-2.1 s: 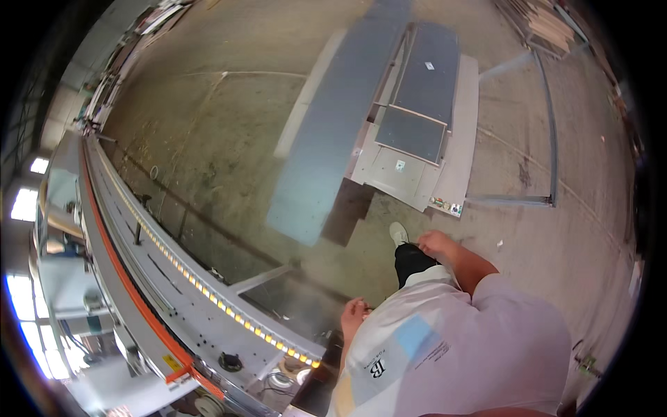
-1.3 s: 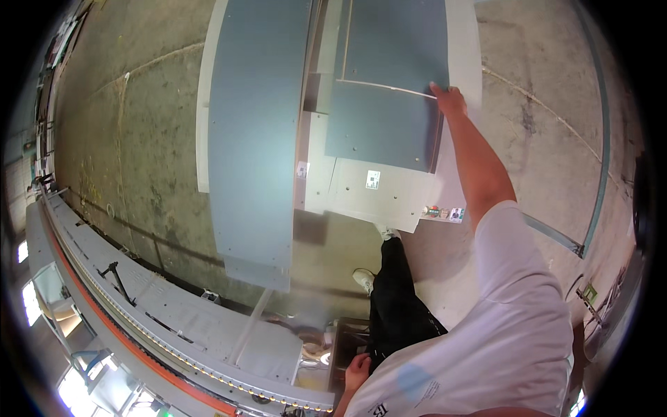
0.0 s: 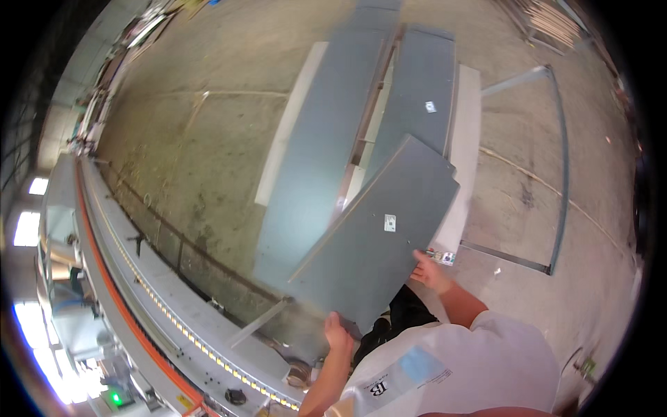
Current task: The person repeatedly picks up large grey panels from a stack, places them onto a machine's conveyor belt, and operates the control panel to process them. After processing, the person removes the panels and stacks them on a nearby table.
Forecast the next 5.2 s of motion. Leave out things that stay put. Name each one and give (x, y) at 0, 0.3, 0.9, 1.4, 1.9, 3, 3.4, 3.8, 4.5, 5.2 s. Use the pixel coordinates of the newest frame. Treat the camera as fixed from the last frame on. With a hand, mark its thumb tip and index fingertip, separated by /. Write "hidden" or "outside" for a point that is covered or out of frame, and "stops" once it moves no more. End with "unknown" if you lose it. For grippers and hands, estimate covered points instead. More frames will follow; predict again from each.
grey panel with notched corner: (377, 238) (338, 308) (277, 408) outside outside outside outside outside outside outside
left hand: (332, 312)/(338, 310) (303, 361)/(311, 359) outside/(298, 413) outside outside outside outside outside outside outside
right hand: (417, 254)/(409, 260) (422, 248)/(420, 254) (366, 277)/(365, 278) (320, 361)/(326, 362) (317, 373)/(329, 368) (286, 378)/(273, 369) (283, 375)/(272, 369) unknown

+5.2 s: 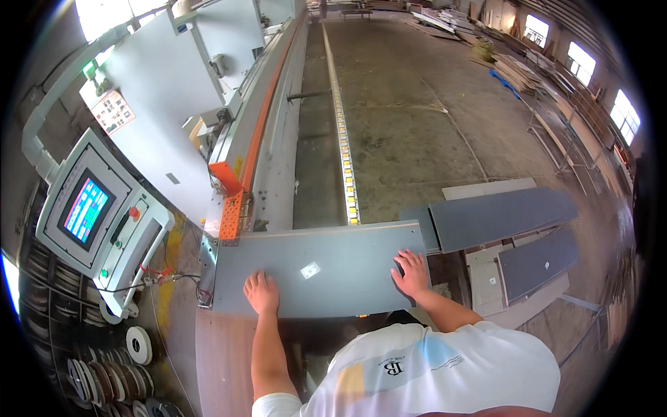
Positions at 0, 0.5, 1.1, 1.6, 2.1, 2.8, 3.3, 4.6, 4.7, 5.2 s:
grey panel with notched corner: (316, 272) (317, 272) (317, 271) (317, 270) (318, 270) (314, 272) (328, 266) (315, 267) stops
left hand: (270, 279)/(262, 272) (269, 279)/(262, 273) (271, 279)/(264, 273) (270, 280)/(264, 273) (302, 286)/(293, 276) (302, 298)/(293, 291) (313, 299)/(311, 298) (287, 287)/(288, 285) (291, 290)/(290, 287) (293, 283)/(296, 286)

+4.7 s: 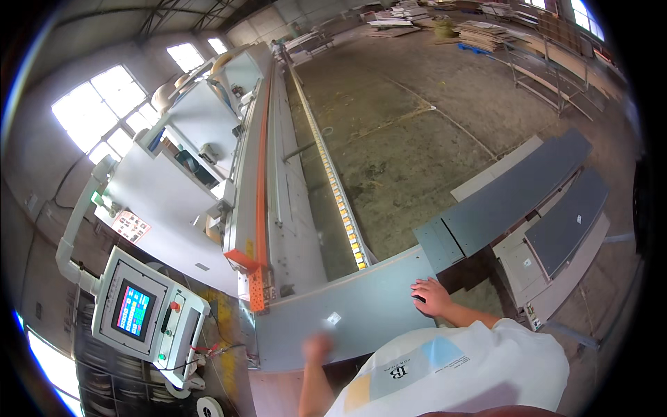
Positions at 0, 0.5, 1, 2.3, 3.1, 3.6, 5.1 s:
grey panel with notched corner: (341, 315) (338, 316) (339, 317) (339, 317) (339, 318) (340, 320) (359, 313)
left hand: (327, 339)/(326, 336) (321, 334)/(325, 335) (322, 334)/(325, 335) (321, 333)/(326, 336) (323, 334)/(327, 335) (326, 332)/(331, 332) (193, 327)/(188, 325)

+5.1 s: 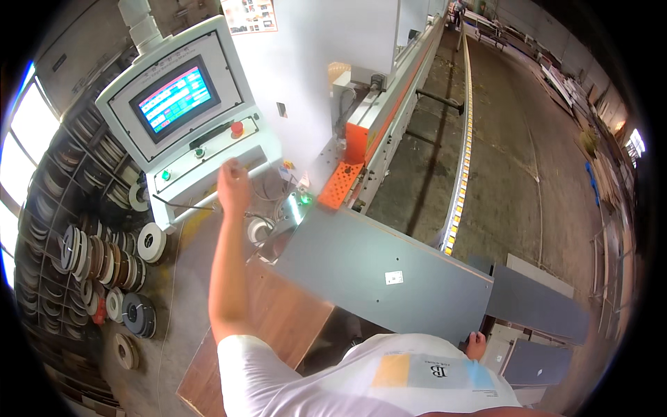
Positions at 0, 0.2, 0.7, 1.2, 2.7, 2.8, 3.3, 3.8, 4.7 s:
grey panel with notched corner: (388, 277) (387, 277) (390, 280) (388, 281) (384, 282) (388, 279) (398, 279) (421, 286) (415, 278)
left hand: (243, 171)/(236, 163) (207, 148)/(195, 139) (202, 131)/(188, 119) (197, 131)/(187, 118) (355, 272)/(355, 267) (369, 290)/(369, 287) (373, 298)/(371, 297) (381, 306)/(375, 306) (360, 302)/(356, 301)
right hand: (474, 332)/(476, 331) (471, 332)/(474, 332) (474, 333)/(476, 332) (473, 337)/(476, 334) (472, 341)/(476, 340) (473, 342)/(476, 343) (453, 334)/(450, 336) (449, 336)/(448, 341) (459, 332)/(458, 337)

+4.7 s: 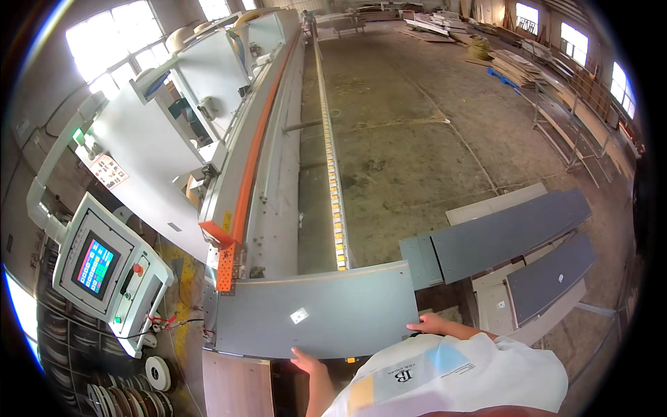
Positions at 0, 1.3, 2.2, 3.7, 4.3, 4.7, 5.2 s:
grey panel with notched corner: (311, 314) (312, 313) (309, 277) (310, 91) stops
left hand: (294, 349)/(296, 349) (303, 350)/(287, 354) (302, 311)/(285, 315) (361, 305)/(361, 297) (399, 349)/(397, 347) (418, 353)/(413, 351) (457, 321)/(454, 319)
right hand: (408, 328)/(417, 330) (410, 323)/(420, 328) (403, 277)/(411, 283) (459, 352)/(457, 356) (506, 333)/(499, 337) (515, 329)/(505, 333) (487, 337)/(478, 337)

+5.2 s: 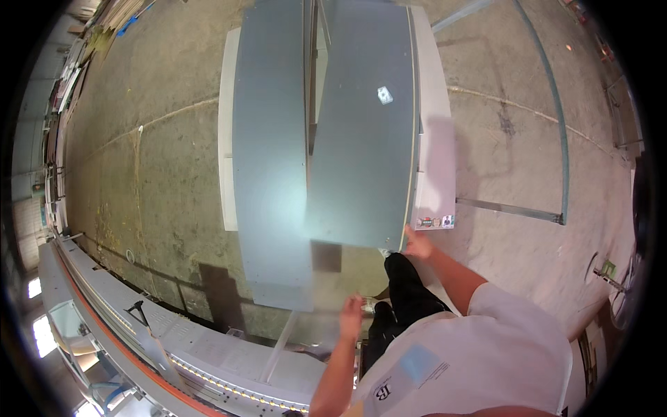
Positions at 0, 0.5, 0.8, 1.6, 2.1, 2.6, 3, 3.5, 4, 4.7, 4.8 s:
long grey rectangular panel: (365, 113) (344, 201) (324, 280) (311, 373) (302, 400) (294, 406) (294, 408) (281, 399) (207, 371) stops
left hand: (362, 303)/(359, 295) (331, 337)/(334, 336) (311, 387)/(319, 380) outside/(330, 411) outside (334, 416)/outside outside outside (296, 416)/(297, 414) (325, 361)/(330, 360) (336, 354)/(340, 355)
right hand: (407, 230)/(400, 235) (409, 202)/(399, 209) (413, 173)/(409, 179) (384, 173)/(379, 173) (354, 266)/(352, 268) (329, 326)/(335, 325) (333, 328)/(338, 326) (306, 331)/(314, 331) (282, 344)/(287, 334) (417, 260)/(419, 264) (415, 260)/(420, 259)

